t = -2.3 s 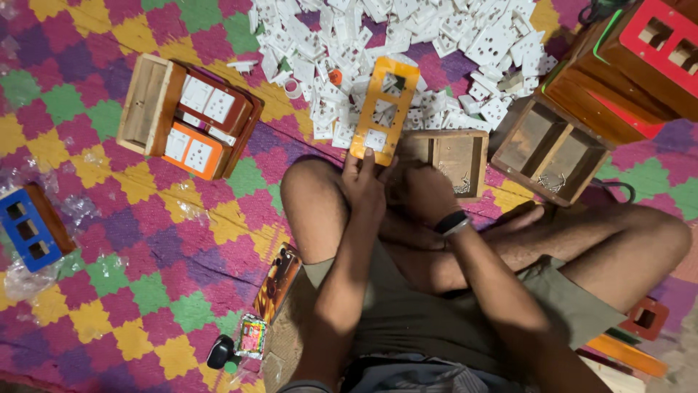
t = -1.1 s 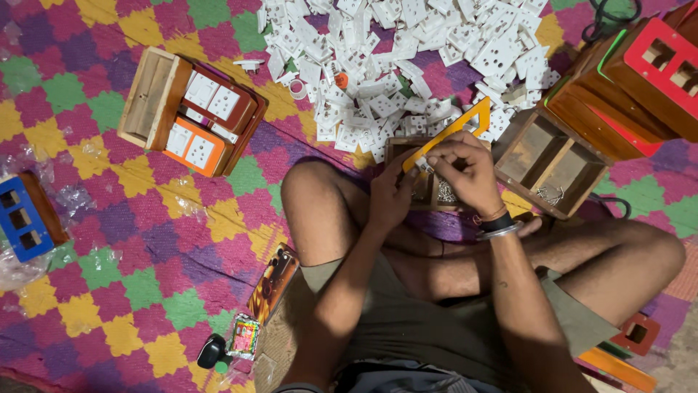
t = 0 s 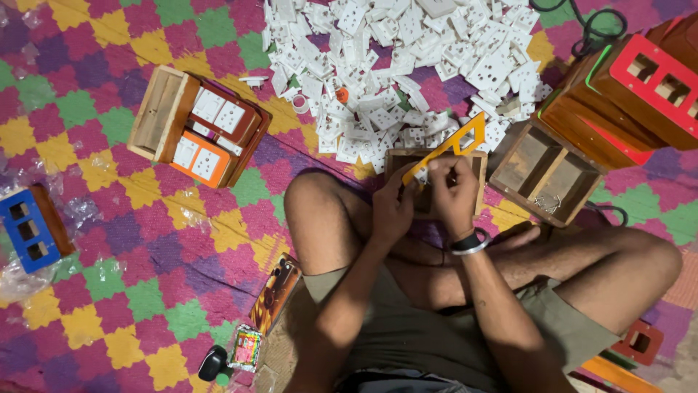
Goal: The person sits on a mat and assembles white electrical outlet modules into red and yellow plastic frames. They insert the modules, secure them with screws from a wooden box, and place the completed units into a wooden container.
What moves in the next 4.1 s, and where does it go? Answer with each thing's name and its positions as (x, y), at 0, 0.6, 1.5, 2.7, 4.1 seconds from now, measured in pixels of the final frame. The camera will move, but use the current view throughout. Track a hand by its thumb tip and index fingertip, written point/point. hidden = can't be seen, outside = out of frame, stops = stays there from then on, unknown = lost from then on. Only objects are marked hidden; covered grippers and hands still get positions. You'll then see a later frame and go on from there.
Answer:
yellow plastic frame with white socket: (444, 148) (449, 149) (359, 145) (355, 145) (368, 147)
left hand: (415, 180)/(414, 161) (415, 184)/(419, 163) (321, 166)/(343, 148) (313, 172)/(334, 149) (330, 171)/(348, 152)
right hand: (433, 162)/(440, 166) (433, 167)/(444, 169) (443, 131)/(442, 140) (417, 115)/(405, 99) (433, 18)/(422, 1)

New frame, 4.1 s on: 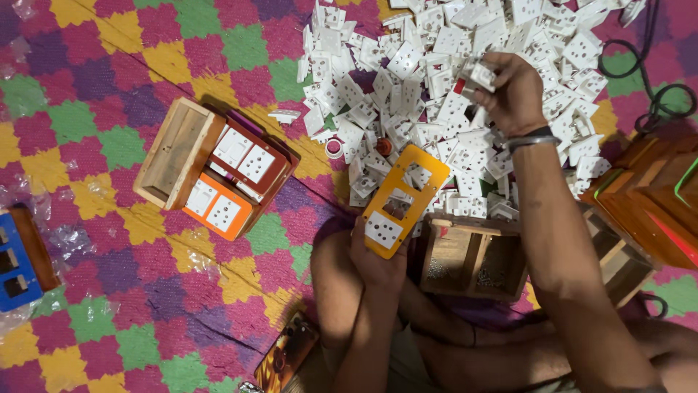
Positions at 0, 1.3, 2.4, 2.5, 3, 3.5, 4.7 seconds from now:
yellow plastic frame with white socket: (400, 201) (474, 232) (462, 229) (462, 229) (460, 230) (462, 232) (483, 259)
white switch module: (480, 74) (472, 241) (449, 234) (449, 235) (447, 235) (450, 238) (472, 257)
white switch module: (471, 88) hidden (513, 289) (508, 290) (498, 271) (503, 271) (496, 264)
left hand: (357, 221)/(377, 202) (428, 236)/(445, 224) (410, 224)/(440, 218) (409, 226)/(436, 217) (408, 227)/(433, 217) (411, 227)/(437, 219) (433, 243)/(455, 235)
right hand: (493, 73)/(482, 52) (484, 254)/(487, 253) (524, 297)/(520, 271) (513, 298)/(509, 278) (523, 271)/(510, 263) (503, 283)/(506, 262) (491, 272)/(504, 263)

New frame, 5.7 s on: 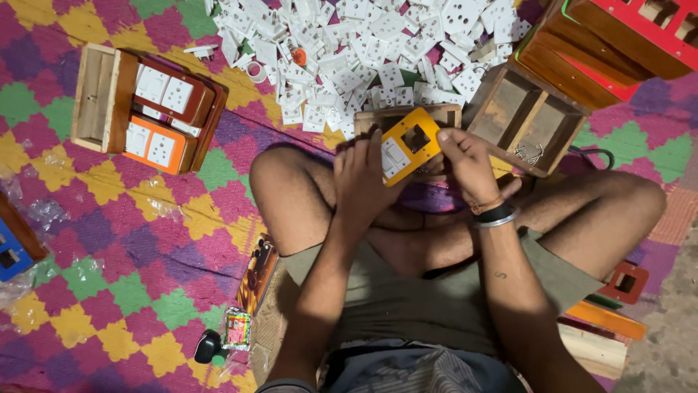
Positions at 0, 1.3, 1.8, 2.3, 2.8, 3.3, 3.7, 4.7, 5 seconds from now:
yellow plastic frame with white socket: (393, 156) (390, 154) (395, 155) (397, 154) (396, 154) (397, 154) (376, 145) (393, 152) (396, 152)
white switch module: (388, 162) (387, 158) (393, 160) (394, 161) (394, 161) (394, 162) (373, 151) (391, 157) (395, 157)
white switch module: (396, 154) (393, 151) (399, 151) (400, 151) (398, 151) (400, 153) (378, 142) (398, 149) (401, 149)
left hand: (415, 174)/(377, 128) (405, 167)/(373, 127) (400, 174)/(379, 128) (402, 172)/(379, 130) (403, 174)/(378, 130) (404, 177)/(379, 131) (393, 158)/(356, 122) (402, 169)/(377, 127) (398, 171)/(381, 128)
right hand: (442, 133)/(430, 140) (432, 158)/(435, 156) (417, 163)/(413, 160) (411, 159)/(424, 170) (410, 162)/(416, 174) (410, 165)/(413, 169) (428, 157)/(434, 154) (405, 171)/(400, 167) (404, 172)/(403, 170)

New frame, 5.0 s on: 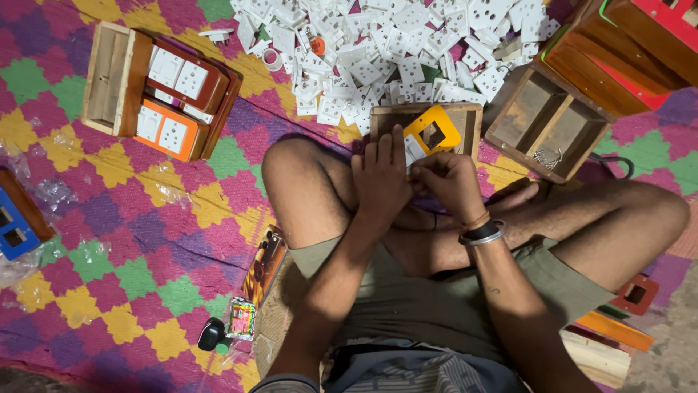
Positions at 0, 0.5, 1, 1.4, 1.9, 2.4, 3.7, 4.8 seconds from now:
yellow plastic frame with white socket: (410, 151) (410, 148) (410, 150) (409, 152) (395, 141) (401, 144) (430, 166) (434, 180)
white switch module: (409, 155) (406, 155) (406, 156) (405, 157) (390, 149) (396, 150) (425, 169) hidden
white switch module: (416, 147) (414, 148) (414, 149) (412, 151) (396, 139) (404, 143) (435, 166) (436, 182)
left hand: (410, 170)/(396, 125) (408, 167)/(392, 124) (409, 171)/(396, 125) (405, 172)/(393, 126) (406, 162)/(374, 115) (413, 161)/(382, 119) (415, 182)/(424, 135) (422, 185)/(432, 152)
right hand: (417, 170)/(415, 169) (411, 170)/(414, 159) (413, 168)/(412, 157) (407, 169)/(409, 163) (449, 148)/(451, 146) (438, 164)/(441, 156) (447, 159)/(441, 153) (443, 172)/(449, 163)

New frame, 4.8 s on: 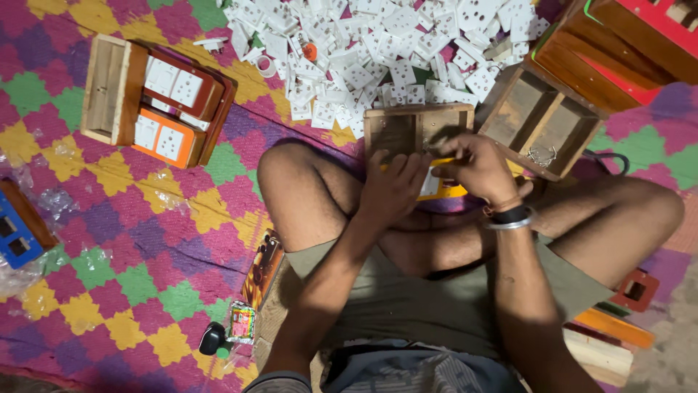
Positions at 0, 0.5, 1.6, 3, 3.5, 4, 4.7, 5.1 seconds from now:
yellow plastic frame with white socket: (429, 180) (377, 138) (425, 172) (428, 148) (361, 110) (367, 113) (395, 124) (393, 124)
white switch module: hidden (371, 145) hidden (420, 154) (359, 123) (365, 123) (391, 135) (390, 136)
white switch module: (431, 182) (379, 137) hidden (428, 144) (361, 110) (367, 111) (396, 124) (394, 124)
left hand: (418, 186)/(426, 153) (392, 153)/(359, 116) (419, 194)/(417, 146) (428, 183)/(436, 148) (331, 138)/(356, 128) (335, 136)/(361, 125) (363, 146)/(383, 135) (361, 144)/(383, 135)
right hand: (438, 172)/(444, 163) (436, 156)/(440, 152) (430, 164)/(426, 154) (473, 115)/(459, 125) (386, 171)/(379, 161) (389, 172)/(383, 161) (417, 129)/(411, 127) (412, 128)/(410, 126)

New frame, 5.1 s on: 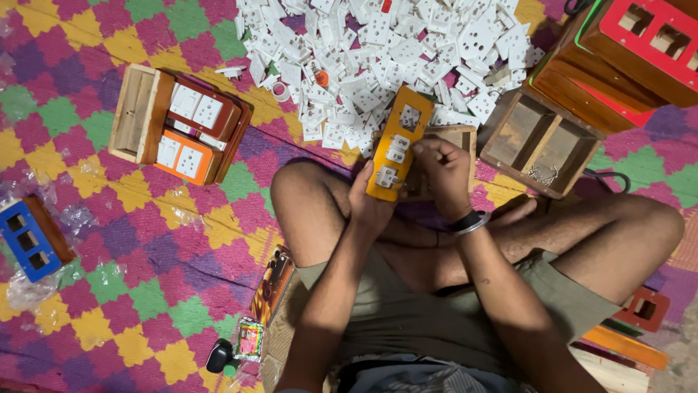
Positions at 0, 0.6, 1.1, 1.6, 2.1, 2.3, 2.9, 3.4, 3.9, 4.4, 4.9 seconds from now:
yellow plastic frame with white socket: (399, 144) (403, 147) (383, 147) (384, 147) (388, 146) (386, 146) (379, 140) (382, 138) (382, 137) (393, 141) (390, 142)
white switch module: (396, 155) (399, 157) (381, 154) (383, 155) (385, 154) (384, 153) (377, 149) (380, 147) (379, 148) (389, 151) (387, 153)
white switch module: (400, 144) (404, 146) (383, 142) (385, 143) (388, 142) (386, 142) (379, 138) (382, 135) (382, 136) (393, 140) (390, 141)
left hand: (368, 163)/(390, 154) (370, 166)/(392, 156) (353, 162)/(379, 151) (354, 161)/(381, 150) (355, 163)/(383, 151) (354, 163)/(382, 152) (347, 160)/(371, 148) (348, 161)/(373, 148) (350, 160)/(373, 147) (362, 164)/(386, 152) (359, 164)/(383, 151)
right hand: (418, 147)/(416, 146) (417, 141)/(426, 155) (434, 153)/(419, 133) (438, 147)/(418, 132) (431, 148)/(414, 136) (432, 148)/(409, 146) (396, 181)/(405, 178) (387, 181)/(393, 183) (403, 164)/(402, 162) (409, 154)/(403, 156) (401, 159)/(405, 157)

